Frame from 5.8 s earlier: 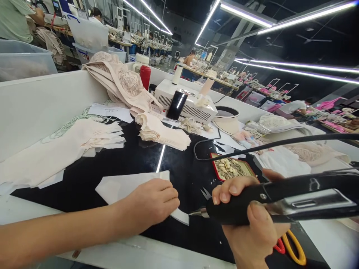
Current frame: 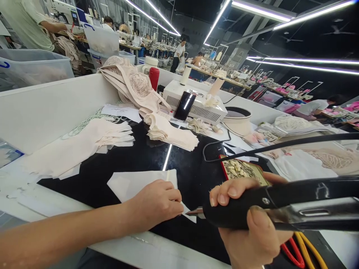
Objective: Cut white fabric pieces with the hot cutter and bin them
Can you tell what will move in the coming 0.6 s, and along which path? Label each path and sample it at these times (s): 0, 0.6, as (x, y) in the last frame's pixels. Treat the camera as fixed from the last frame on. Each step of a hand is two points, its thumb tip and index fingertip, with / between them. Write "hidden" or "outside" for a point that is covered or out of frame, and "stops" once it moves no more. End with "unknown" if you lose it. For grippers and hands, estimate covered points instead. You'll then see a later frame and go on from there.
black handheld hot cutter: (286, 205) (293, 214)
right hand: (254, 202)/(270, 178) (258, 206)/(275, 184)

